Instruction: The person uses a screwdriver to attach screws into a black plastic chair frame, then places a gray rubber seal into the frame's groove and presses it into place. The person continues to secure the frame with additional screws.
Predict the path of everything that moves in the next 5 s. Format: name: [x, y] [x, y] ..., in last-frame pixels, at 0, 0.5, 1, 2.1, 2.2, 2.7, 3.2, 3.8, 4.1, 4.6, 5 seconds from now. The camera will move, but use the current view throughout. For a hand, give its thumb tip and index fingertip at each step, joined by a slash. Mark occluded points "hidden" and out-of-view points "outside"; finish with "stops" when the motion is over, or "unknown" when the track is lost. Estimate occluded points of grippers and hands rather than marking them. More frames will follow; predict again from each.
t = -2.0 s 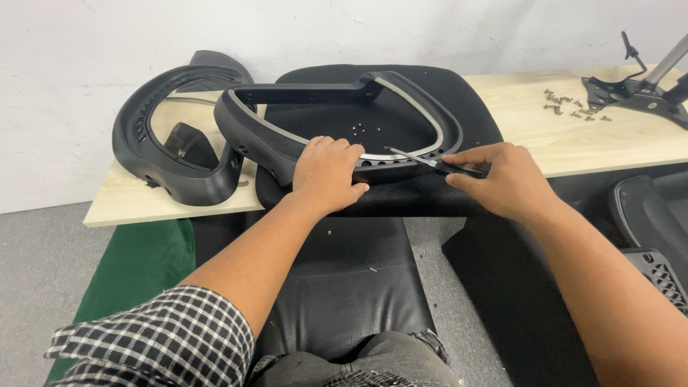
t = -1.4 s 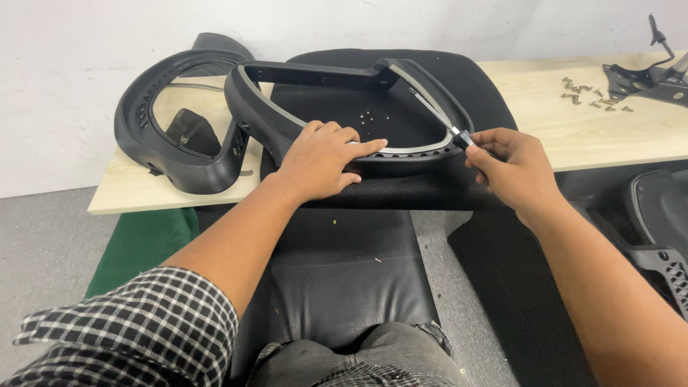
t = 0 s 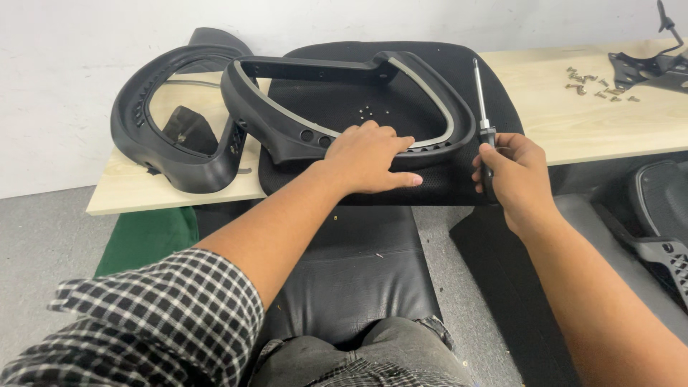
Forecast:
black-handled screwdriver: [485, 127] [498, 107] [521, 83] [497, 103] [518, 100] [450, 110] [394, 168] [394, 162] [373, 127] [328, 95] [305, 67]
black chair frame with gray trim: [346, 110] [341, 106] [340, 106] [340, 108] [342, 108] [337, 106] [340, 111] [338, 114] [340, 113] [341, 111] [381, 87]
left hand: [416, 184]/[411, 142] [413, 174]/[435, 139] [409, 172]/[435, 138] [409, 176]/[428, 146] [411, 176]/[427, 147] [428, 158]/[405, 144] [370, 195]/[347, 165] [355, 180]/[354, 174] [363, 164]/[346, 168] [340, 135]/[328, 156] [332, 105]/[326, 129]
right hand: [484, 144]/[481, 144] [485, 127]/[500, 118] [488, 91]/[510, 78] [475, 108]/[486, 102] [488, 101]/[498, 96] [428, 120]/[428, 111] [409, 171]/[416, 138] [396, 190]/[420, 166] [399, 189]/[415, 161] [398, 194]/[408, 163] [422, 179]/[435, 152]

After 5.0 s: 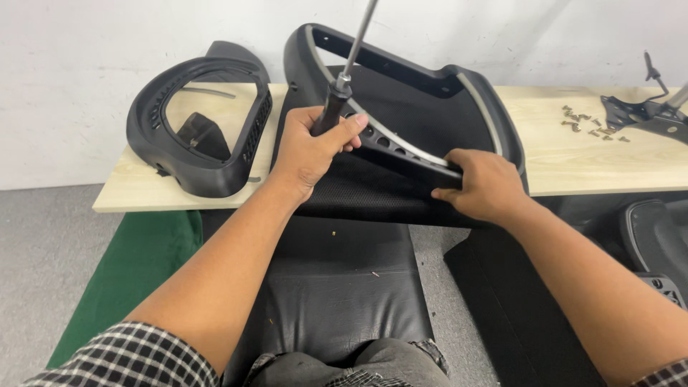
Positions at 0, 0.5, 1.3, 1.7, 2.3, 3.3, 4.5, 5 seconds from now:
black-handled screwdriver: [343, 83] [409, 92] [445, 152] [440, 148] [431, 121] [382, 133] [408, 122] [440, 130]
black chair frame with gray trim: [403, 108] [506, 97] [570, 117] stops
black chair frame with lattice side: [199, 126] [199, 126] [199, 126] [199, 126] [199, 126] [199, 126] [295, 92] [349, 113]
left hand: [364, 119]/[355, 142] [415, 128]/[390, 150] [436, 175]/[407, 176] [434, 170]/[402, 175] [435, 145]/[416, 172] [302, 163]/[280, 142] [337, 158]/[321, 150] [365, 184]/[354, 176]
right hand: [435, 197]/[449, 172] [496, 173]/[521, 151] [534, 168]/[559, 168] [537, 173]/[560, 163] [459, 131]/[458, 123] [413, 139]/[399, 143] [433, 139]/[421, 138] [453, 146]/[453, 144]

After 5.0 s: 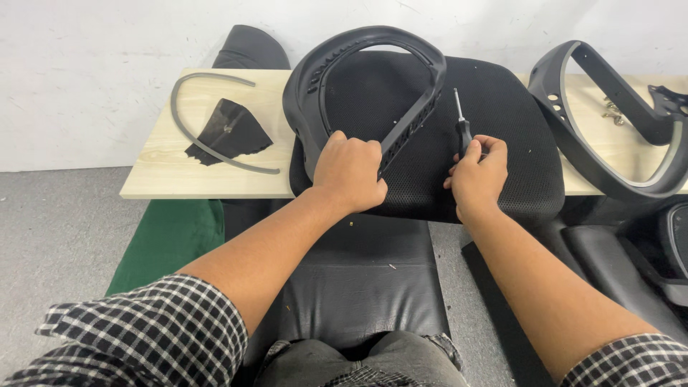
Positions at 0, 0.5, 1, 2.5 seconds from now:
black chair frame with lattice side: [364, 104] [377, 95] [383, 94] [382, 99]
left hand: [378, 181]/[367, 173] [401, 203]/[361, 181] [381, 194]/[361, 159] [260, 163]/[241, 156]
right hand: [475, 142]/[475, 140] [464, 153]/[487, 140] stops

